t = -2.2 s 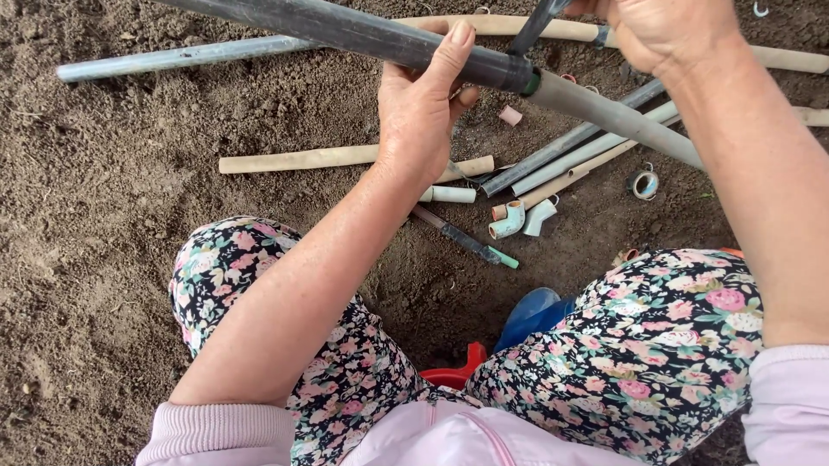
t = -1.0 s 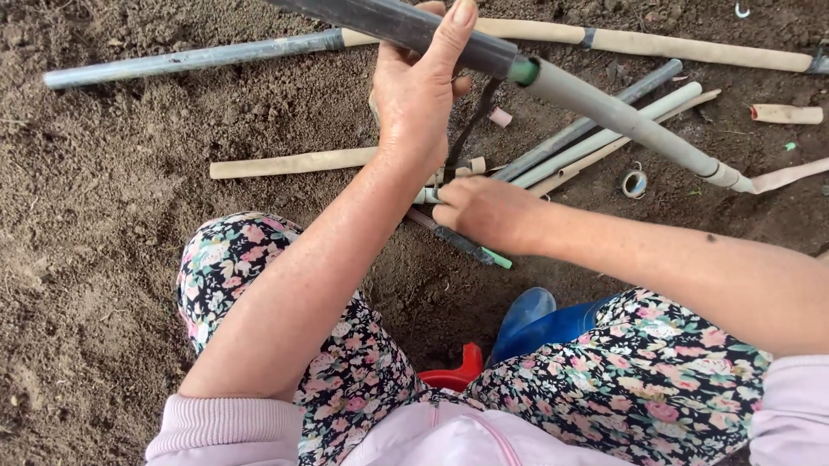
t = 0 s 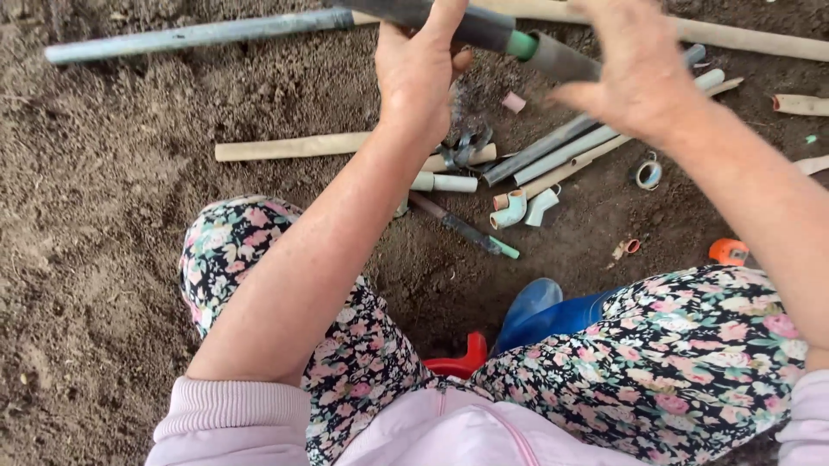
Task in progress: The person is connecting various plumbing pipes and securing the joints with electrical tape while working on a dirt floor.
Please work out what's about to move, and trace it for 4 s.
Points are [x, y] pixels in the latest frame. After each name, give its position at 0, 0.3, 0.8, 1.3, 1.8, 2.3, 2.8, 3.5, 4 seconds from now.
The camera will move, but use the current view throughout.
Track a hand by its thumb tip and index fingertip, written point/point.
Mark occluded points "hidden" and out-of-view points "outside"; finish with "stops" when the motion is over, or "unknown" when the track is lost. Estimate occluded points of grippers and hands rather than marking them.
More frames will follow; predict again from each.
long dark gray pipe: [389, 6] outside outside [306, 25] [285, 79] [299, 83] [305, 82] [320, 85] [325, 86]
light gray pipe with flat hose end: [570, 65] [570, 55] [715, 106] [717, 165] [642, 193] [587, 185] [592, 186] [576, 177] [611, 201]
left hand: outside outside outside [451, 49]/[425, 30] [421, 89]/[403, 73] [423, 92]/[386, 99] [414, 92]/[357, 99] [419, 101]/[362, 98] [416, 102]/[369, 110]
right hand: [537, 104]/[570, 11] [540, 86]/[562, 61] [550, 64]/[568, 37] [530, 118]/[528, 98] [492, 148]/[495, 129] [474, 149]/[485, 125] [467, 147]/[485, 121] [474, 144]/[487, 124] [463, 147]/[462, 111]

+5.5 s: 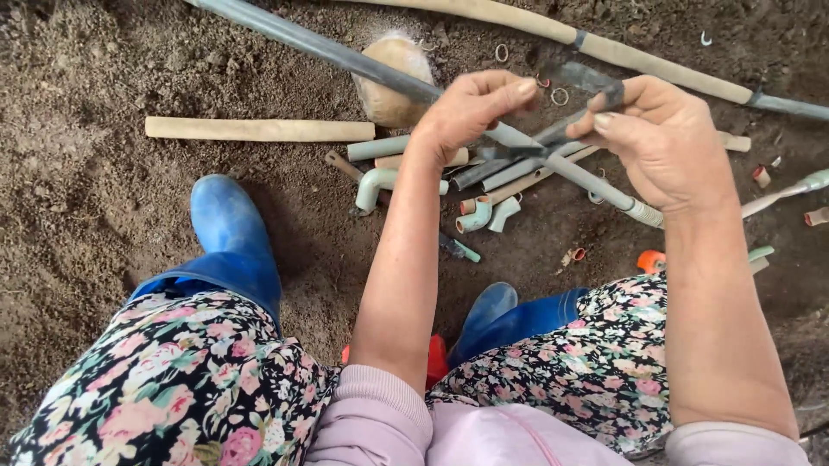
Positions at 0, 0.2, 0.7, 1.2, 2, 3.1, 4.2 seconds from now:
black rubber tape strip: [589, 83] [561, 91] [508, 102] [475, 103] [479, 68] [555, 112] [532, 77]
left hand: [534, 87]/[535, 104] [541, 76]/[549, 123] [502, 41]/[501, 48] [414, 22]/[423, 30] [478, 20]/[472, 39] [560, 97]/[538, 31] [543, 76]/[527, 36]
right hand: [591, 122]/[594, 107] [556, 132]/[552, 115] [514, 149]/[510, 142] [507, 160]/[501, 146] [506, 143]/[510, 114] [564, 90]/[558, 94] [541, 100]/[540, 98]

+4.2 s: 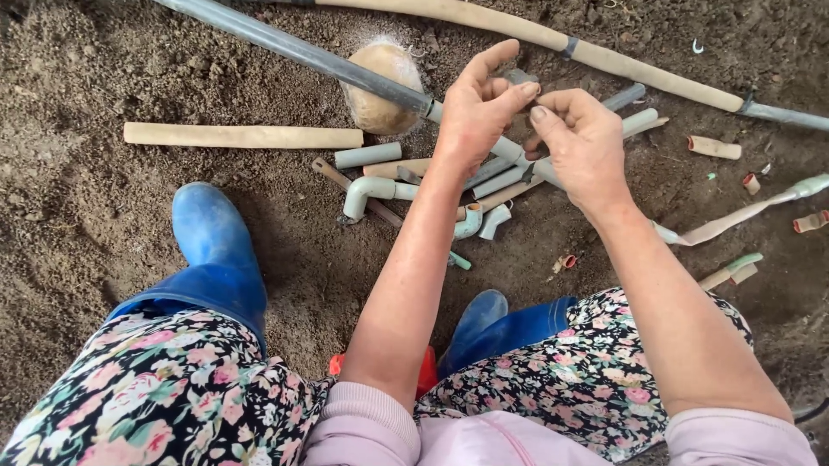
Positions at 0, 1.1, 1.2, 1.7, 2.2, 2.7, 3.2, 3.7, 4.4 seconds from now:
black rubber tape strip: [523, 88] [502, 92] [497, 88] [525, 106] [511, 104] [510, 99] [517, 109] [517, 102] [451, 109]
left hand: [534, 87]/[518, 47] [478, 45]/[464, 15] [470, 41]/[454, 12] [521, 81]/[507, 35] [503, 60]/[485, 21] [499, 52]/[474, 16] [495, 64]/[503, 48] [486, 61]/[485, 47] [424, 37]/[409, 20]
right hand: [533, 111]/[531, 108] [515, 139]/[510, 128] [514, 138]/[508, 127] [517, 131]/[520, 121] [509, 146]/[515, 139] [511, 145]/[515, 140] [522, 141]/[522, 107] [543, 140]/[539, 128] [490, 199]/[487, 203]

